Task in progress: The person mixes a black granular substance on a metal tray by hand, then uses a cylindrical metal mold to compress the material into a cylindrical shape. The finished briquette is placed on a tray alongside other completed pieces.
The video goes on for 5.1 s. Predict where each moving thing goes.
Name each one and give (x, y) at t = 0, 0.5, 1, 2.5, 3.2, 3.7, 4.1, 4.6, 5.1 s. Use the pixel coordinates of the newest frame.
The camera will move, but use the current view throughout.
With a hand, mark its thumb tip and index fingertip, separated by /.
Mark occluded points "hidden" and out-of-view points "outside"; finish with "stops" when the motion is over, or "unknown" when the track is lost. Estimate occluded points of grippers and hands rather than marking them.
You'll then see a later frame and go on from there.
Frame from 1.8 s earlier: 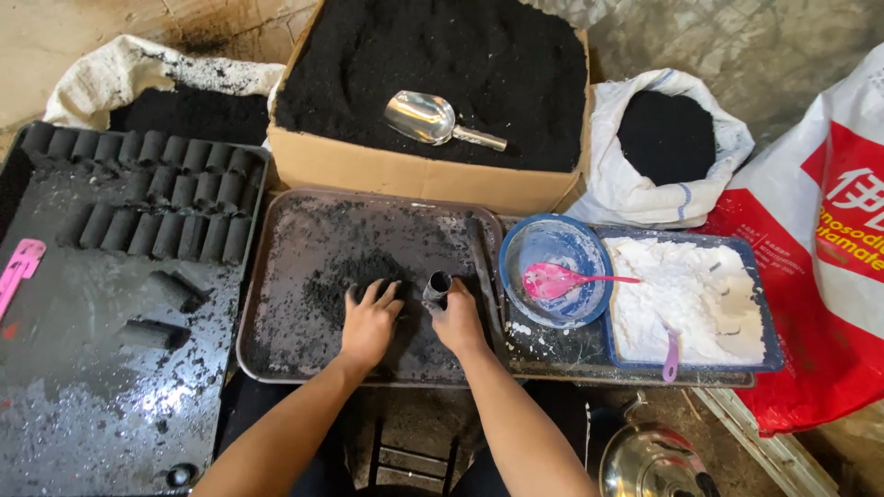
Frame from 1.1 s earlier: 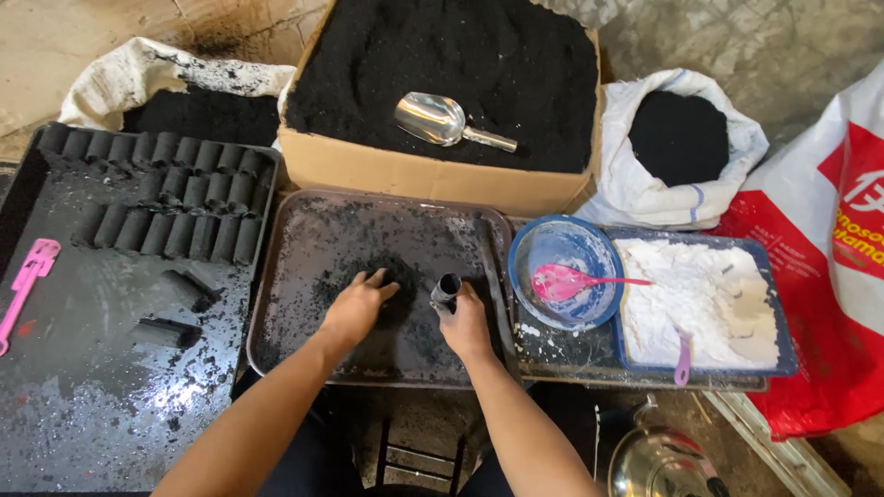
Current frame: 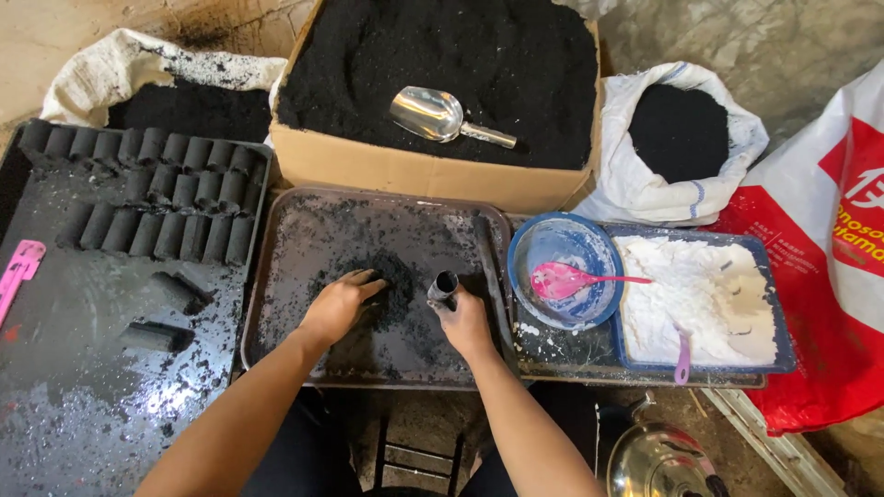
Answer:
pile of black granular mixture: (377, 280) (376, 280) (378, 283) (380, 283) (379, 287) (381, 288) (378, 283) (381, 286) (386, 308)
left hand: (358, 300)/(383, 283) (368, 304)/(383, 281) (357, 324)/(377, 283) (359, 312)/(380, 290) (359, 282)/(375, 268) (359, 285)/(372, 270) (378, 328)/(399, 297) (348, 301)/(375, 294) (396, 275)/(429, 273)
right hand: (433, 299)/(439, 291) (425, 295)/(439, 272) (424, 297)/(439, 284) stops

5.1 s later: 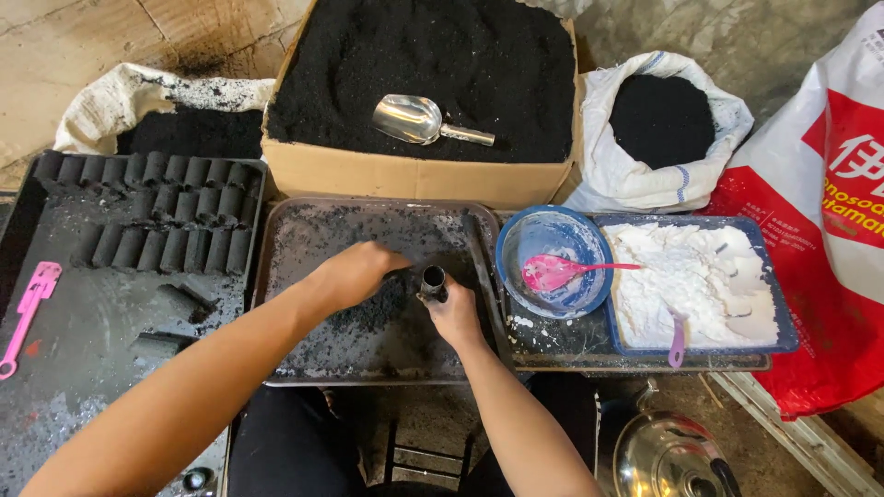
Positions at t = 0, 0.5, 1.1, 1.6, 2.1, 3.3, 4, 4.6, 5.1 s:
pile of black granular mixture: (373, 304) (375, 308) (374, 311) (374, 313) (374, 312) (374, 311) (373, 307) (360, 287) (361, 293)
left hand: (380, 271)/(413, 268) (413, 261)/(436, 261) (425, 270)/(441, 271) (422, 268)/(437, 271) (424, 268)/(435, 272) (422, 269)/(445, 270) (403, 262)/(418, 239) (372, 325)/(395, 295) (358, 307)/(379, 294)

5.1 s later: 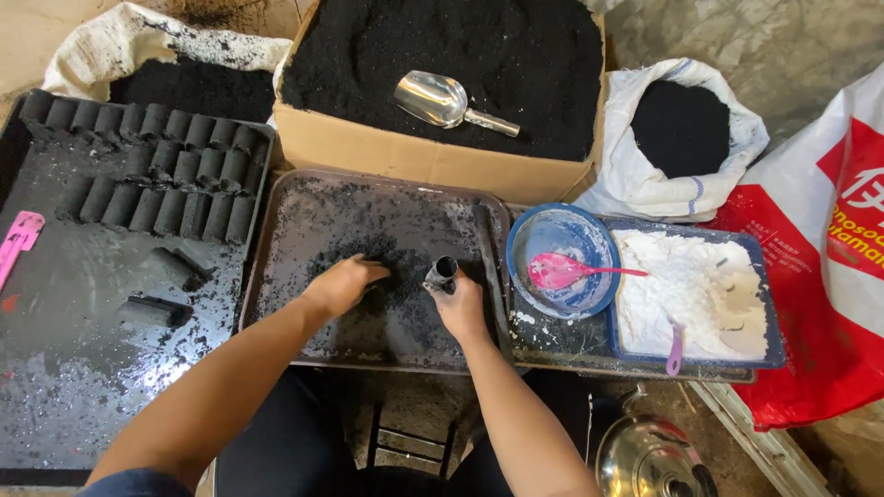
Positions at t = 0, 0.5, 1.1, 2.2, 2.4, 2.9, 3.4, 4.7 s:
pile of black granular mixture: (370, 273) (368, 277) (367, 268) (370, 262) (366, 276) (380, 292) stops
left hand: (364, 286)/(387, 275) (372, 277)/(390, 269) (366, 314)/(389, 288) (374, 285)/(400, 270) (397, 263)/(417, 256) (431, 259)/(437, 261) (429, 252)/(433, 257) (435, 251)/(444, 256)

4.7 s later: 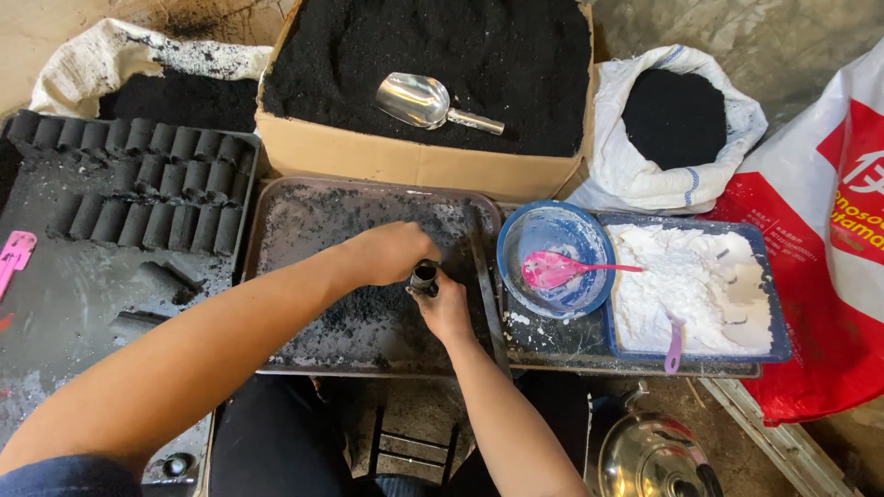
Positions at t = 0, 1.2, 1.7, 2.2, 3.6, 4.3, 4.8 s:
pile of black granular mixture: (359, 300) (357, 301) (358, 302) (355, 306) (349, 275) (356, 302) (359, 300)
left hand: (417, 257)/(427, 262) (412, 258)/(454, 256) (414, 259)/(455, 252) (409, 268)/(432, 273) (344, 301)/(368, 290) (403, 253)/(426, 255) (412, 253)/(433, 253)

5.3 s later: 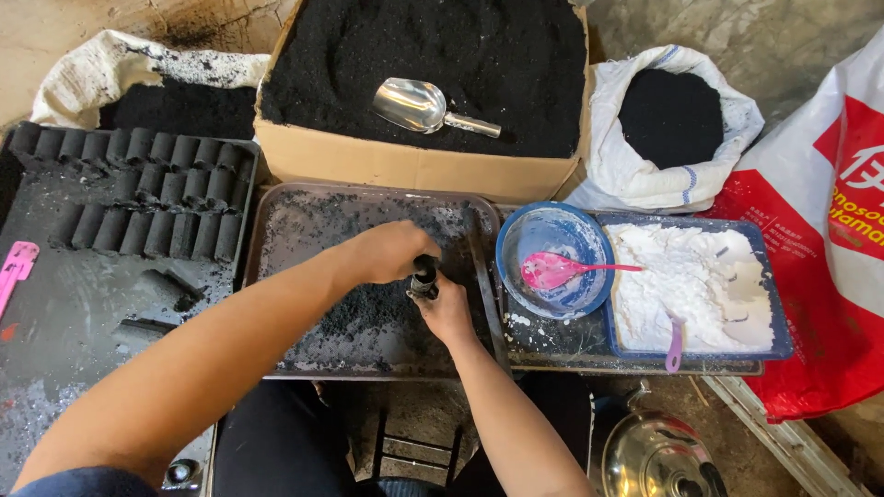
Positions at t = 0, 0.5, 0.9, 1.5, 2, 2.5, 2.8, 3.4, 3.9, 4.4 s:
pile of black granular mixture: (362, 302) (361, 300) (361, 300) (344, 276) (348, 278) (354, 277) (351, 280) (355, 306) stops
left hand: (420, 262)/(437, 257) (415, 266)/(443, 262) (419, 268)/(450, 258) (422, 301)/(423, 265) (381, 340)/(396, 310) (345, 318)/(368, 310) (365, 295)/(391, 288) (405, 257)/(438, 260) (413, 265)/(437, 266) (417, 269)/(453, 258)

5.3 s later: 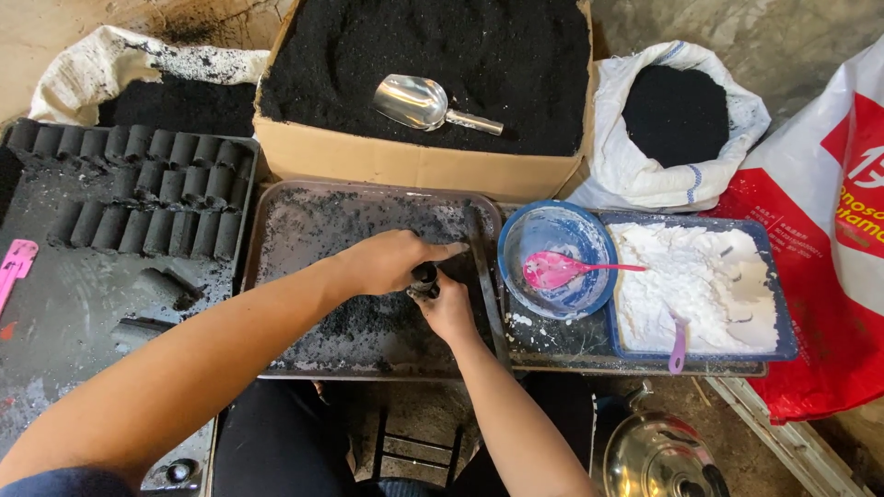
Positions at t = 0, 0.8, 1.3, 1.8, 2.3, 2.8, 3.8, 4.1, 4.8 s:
pile of black granular mixture: (356, 306) (355, 306) (344, 279) (346, 278) (346, 276) (355, 279) (359, 302) stops
left hand: (413, 269)/(457, 249) (415, 266)/(429, 254) (412, 314)/(418, 266) (360, 323)/(381, 288) (400, 324)/(363, 279) (364, 324)/(385, 304) (404, 258)/(432, 250) (414, 265)/(441, 255) (415, 268)/(448, 252)

